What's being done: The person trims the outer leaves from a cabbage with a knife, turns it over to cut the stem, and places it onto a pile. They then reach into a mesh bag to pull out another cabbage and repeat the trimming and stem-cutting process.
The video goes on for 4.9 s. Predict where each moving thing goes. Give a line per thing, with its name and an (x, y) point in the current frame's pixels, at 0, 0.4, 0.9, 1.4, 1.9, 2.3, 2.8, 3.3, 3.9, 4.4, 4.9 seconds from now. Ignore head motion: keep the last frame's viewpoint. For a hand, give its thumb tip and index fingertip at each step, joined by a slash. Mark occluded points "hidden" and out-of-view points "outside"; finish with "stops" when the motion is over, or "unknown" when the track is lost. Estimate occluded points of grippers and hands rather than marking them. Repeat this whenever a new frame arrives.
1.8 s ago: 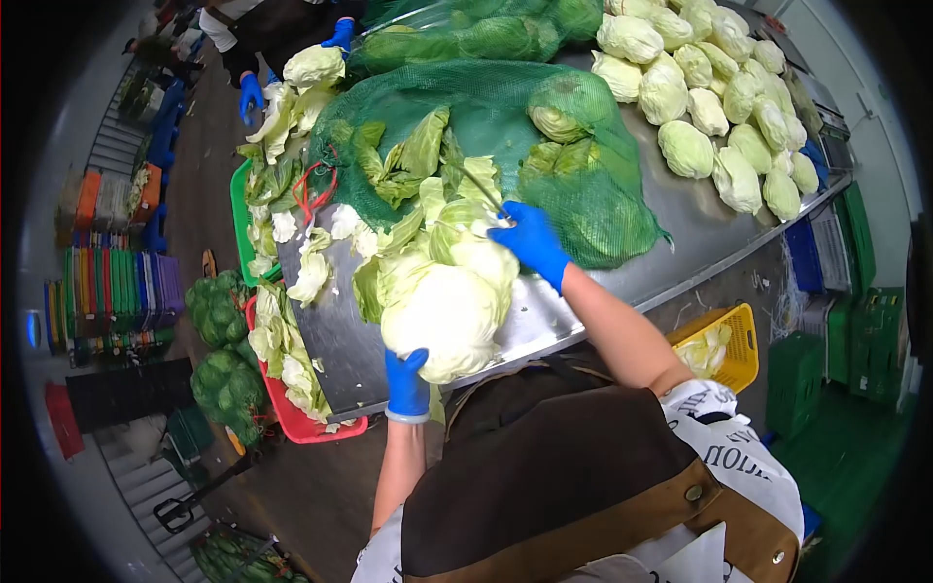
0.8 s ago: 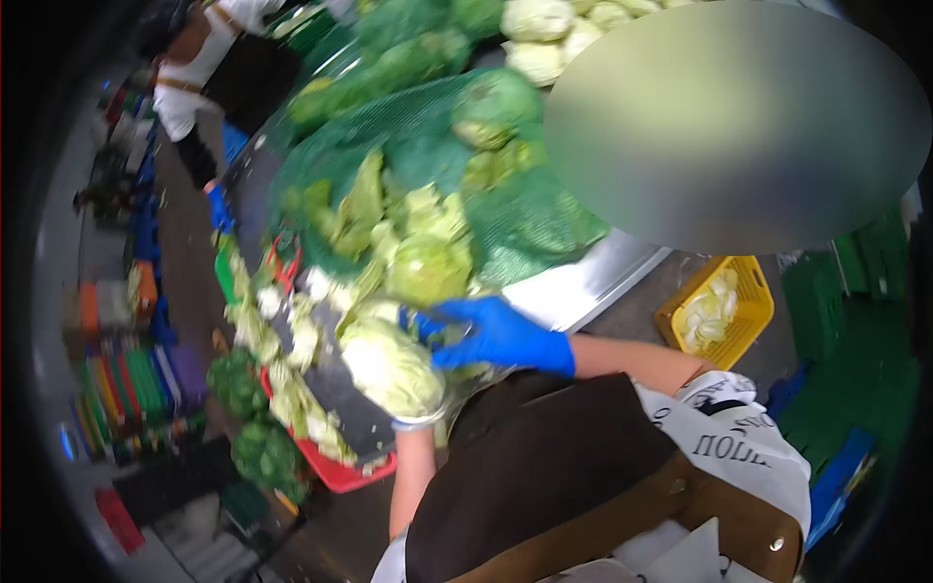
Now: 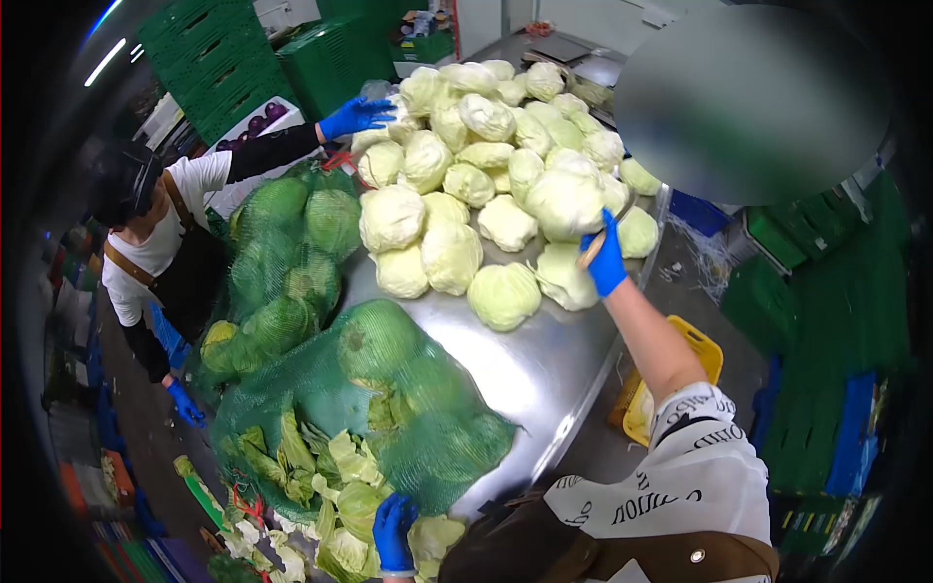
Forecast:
kitchen knife: (602, 236) (502, 154) (366, 466) (472, 422) (524, 395) (534, 390) (374, 554) (348, 560) (364, 503) (368, 560) (365, 549)
pale cabbage: (566, 201) (474, 166) (474, 166) (474, 166) (474, 166) (474, 166) (474, 166) hidden hidden hidden hidden
green cabbage: (459, 452) (459, 452) (459, 452) (459, 452) (497, 415) (492, 409) (349, 550) (356, 575) stops
bunch of loose cabbage leaves: (359, 522) (363, 522) (346, 548) (298, 568) (313, 577) stops
left hand: (396, 508)/(395, 496) (424, 529)/(397, 520) (397, 575)/(364, 569) outside/(280, 582) (497, 440)/(466, 414) (497, 452)/(456, 420) (380, 573)/(350, 568) outside/(345, 580) (386, 579)/(343, 565) (375, 582)/(319, 571) (379, 582)/(326, 568)
right hand: (603, 210)/(595, 214) (489, 185)/(475, 178) (392, 473)/(372, 460) (489, 454)/(496, 441) (523, 435)/(531, 436) (535, 426)/(534, 409) (389, 555)/(360, 541) outside/(349, 563) (371, 521)/(383, 508) (388, 570)/(378, 561) (385, 556)/(382, 552)

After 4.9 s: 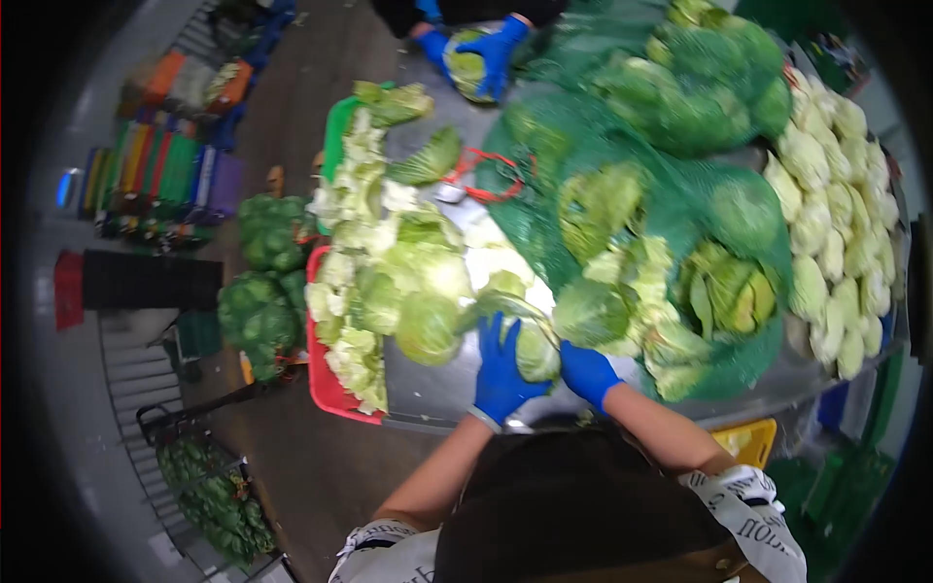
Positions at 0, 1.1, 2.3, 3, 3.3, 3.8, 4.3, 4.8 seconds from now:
kitchen knife: (551, 334) (537, 334) hidden (527, 326) (557, 307) (526, 305) (531, 340) (521, 317)
green cabbage: (522, 347) (496, 369) (507, 387) (498, 375) (519, 383) (532, 403) (510, 391) (505, 413)
left hand: (550, 382)/(517, 320) (500, 359)/(444, 331) (504, 354)/(493, 339) (488, 368)/(463, 350) (515, 385)/(476, 371) (518, 400)/(492, 345) (497, 366)/(488, 351) (510, 369)/(489, 359)
right hand: (566, 359)/(564, 351) (547, 350)/(550, 339) (529, 339)/(521, 321) (542, 342)/(542, 326) (563, 326)/(565, 314) (542, 332)/(535, 318) (548, 358)/(546, 344) (537, 344)/(542, 331)

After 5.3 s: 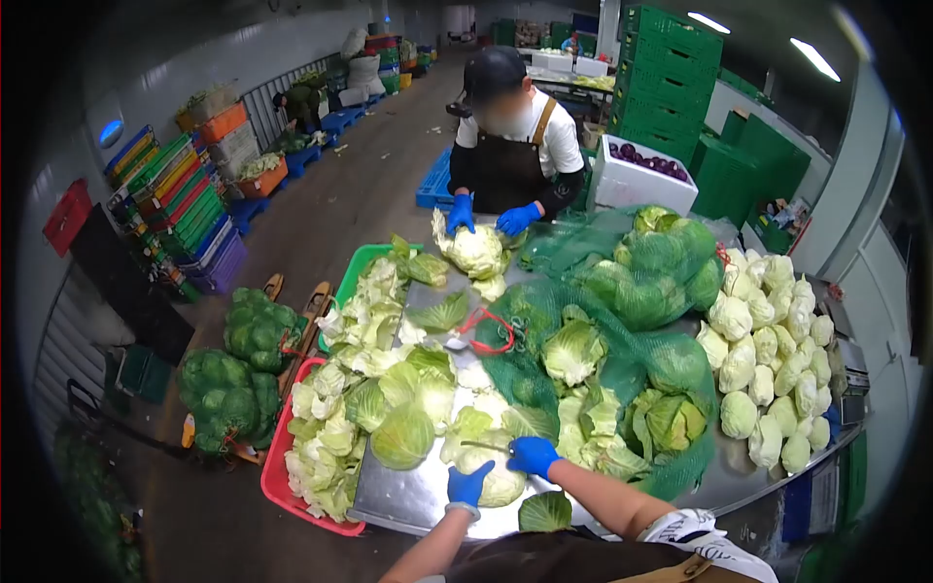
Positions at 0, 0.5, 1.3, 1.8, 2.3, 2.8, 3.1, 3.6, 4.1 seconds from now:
kitchen knife: (490, 447) (500, 441) (487, 430) (536, 411) (525, 444) (499, 483) (496, 478) (507, 468) (507, 469)
green cabbage: (491, 469) (492, 470) (460, 443) (483, 456) (483, 451) (474, 486) stops
left hand: (493, 464)/(462, 464) (497, 461)/(464, 458) (444, 454)/(426, 438) (455, 455)/(455, 440) (473, 468)/(457, 448) (470, 483)/(455, 464) (466, 477)/(459, 462) (458, 465)/(459, 461) (461, 465)/(460, 458)
right hand: (507, 465)/(511, 454) (517, 453)/(520, 447) (490, 446)/(505, 417) (525, 443)/(528, 425) (518, 471)/(520, 464) (522, 495)/(517, 486) (521, 491)/(514, 481) (520, 478)/(515, 469) (518, 476)/(517, 474)

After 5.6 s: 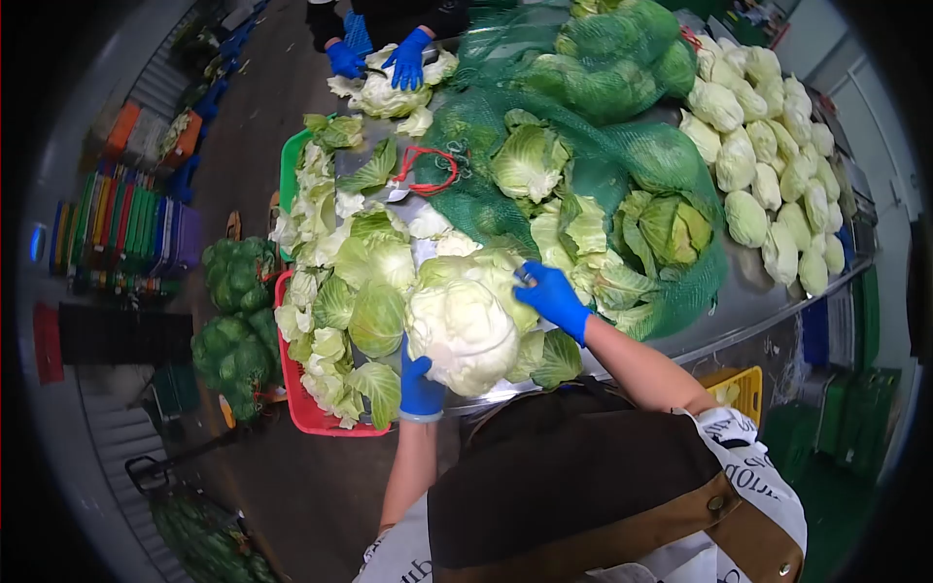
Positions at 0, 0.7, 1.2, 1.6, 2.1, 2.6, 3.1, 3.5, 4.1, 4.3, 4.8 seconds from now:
kitchen knife: (523, 277) (535, 284) (538, 255) (530, 251) (518, 332) (507, 377) (509, 377) (513, 376) (541, 324) (508, 320) (513, 334)
green cabbage: (462, 335) (498, 340) (471, 281) (474, 330) (469, 339) (479, 382) (484, 386) (483, 385) (497, 370) stops
left hand: (433, 362)/(419, 315) (442, 321)/(433, 319) (461, 332)/(436, 296) (476, 372)/(482, 350) (469, 377)/(419, 314) (464, 387)/(453, 367) (466, 387)/(460, 375) (466, 385)/(455, 373) (470, 376)/(466, 366) (471, 373)/(462, 363) (473, 378)/(456, 360)
right hand: (512, 291)/(518, 279) (542, 333)/(521, 315) (519, 314)/(515, 265) (534, 308)/(501, 267) (522, 327)/(505, 338) (549, 393)/(527, 372) (555, 395)/(533, 373) (558, 391)/(535, 369) (560, 347)/(546, 319) (540, 330)/(522, 312) (542, 348)/(528, 330)

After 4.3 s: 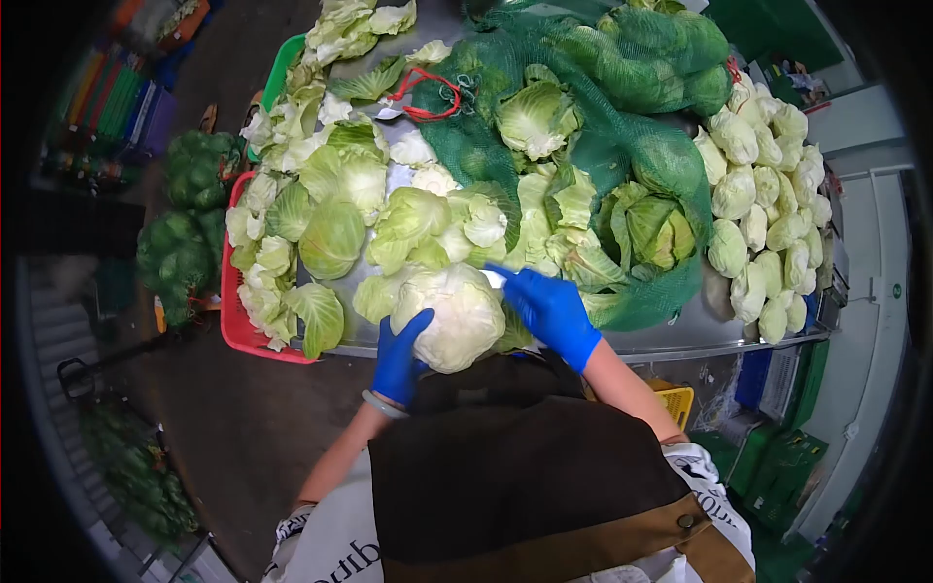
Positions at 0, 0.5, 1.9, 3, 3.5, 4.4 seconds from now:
kitchen knife: (481, 270) (480, 286) (521, 261) (480, 271) (538, 258) hidden
green cabbage: (450, 318) (452, 322) (480, 288) (483, 287) (568, 319) (629, 363)
left hand: (426, 318)/(416, 304) (428, 323)/(412, 299) (388, 296)/(395, 264) (470, 291)/(421, 260) (474, 353)/(446, 250) (443, 302)/(439, 262)
right hand: (513, 289)/(499, 264) (507, 309)/(498, 286) (508, 264)/(510, 252) (479, 304)/(475, 298) (522, 312)/(506, 279) (544, 334)/(559, 275)

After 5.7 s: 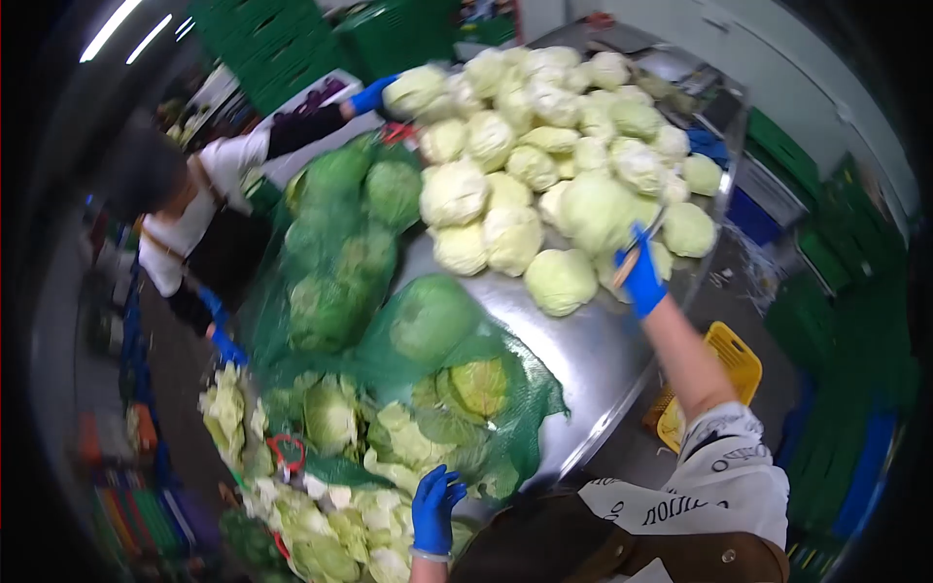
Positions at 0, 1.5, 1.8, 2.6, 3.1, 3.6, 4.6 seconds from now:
kitchen knife: (641, 245) (447, 426) (386, 478) hidden hidden hidden hidden
green cabbage: (602, 213) (401, 395) (401, 395) hidden hidden hidden hidden
leafy yellow-green cabbage: (469, 388) (458, 449) (387, 524) (380, 547) (375, 538) (377, 533) (410, 540)
left hand: (441, 484)/(442, 470) (428, 479)/(416, 460) (369, 557)/(350, 543) (381, 549)/(340, 541) (377, 544)/(339, 532) (374, 554)/(336, 537) (371, 559)/(360, 543)
right hand: (636, 231)/(624, 229) (464, 455)/(447, 427) (391, 509)/(378, 487) (394, 545)/(398, 541) (398, 542)/(404, 541) (415, 524)/(415, 518) (393, 544)/(379, 533)

